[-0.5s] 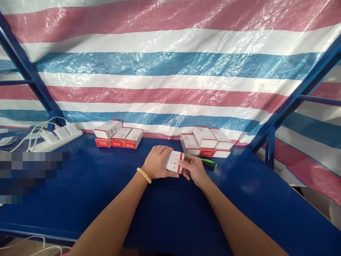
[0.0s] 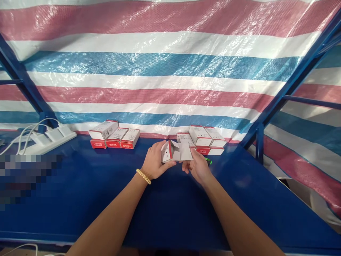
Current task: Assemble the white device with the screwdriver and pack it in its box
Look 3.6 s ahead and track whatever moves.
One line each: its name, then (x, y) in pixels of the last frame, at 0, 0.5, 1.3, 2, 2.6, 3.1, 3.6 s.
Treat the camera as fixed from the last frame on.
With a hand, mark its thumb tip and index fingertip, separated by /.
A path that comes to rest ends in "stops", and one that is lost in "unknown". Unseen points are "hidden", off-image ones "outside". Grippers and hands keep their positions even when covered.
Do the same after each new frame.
white and red cardboard box: (170, 151) (167, 153) (168, 150) (169, 150) (156, 143) (161, 150) (166, 156)
small white packet: hidden hidden hidden hidden (189, 162) (189, 157) (180, 151)
left hand: (176, 163)/(167, 141) (175, 162)/(176, 150) (171, 162)/(169, 137) (175, 162)/(171, 138) (166, 156)/(150, 134) (167, 157)/(164, 140) (175, 165)/(178, 147)

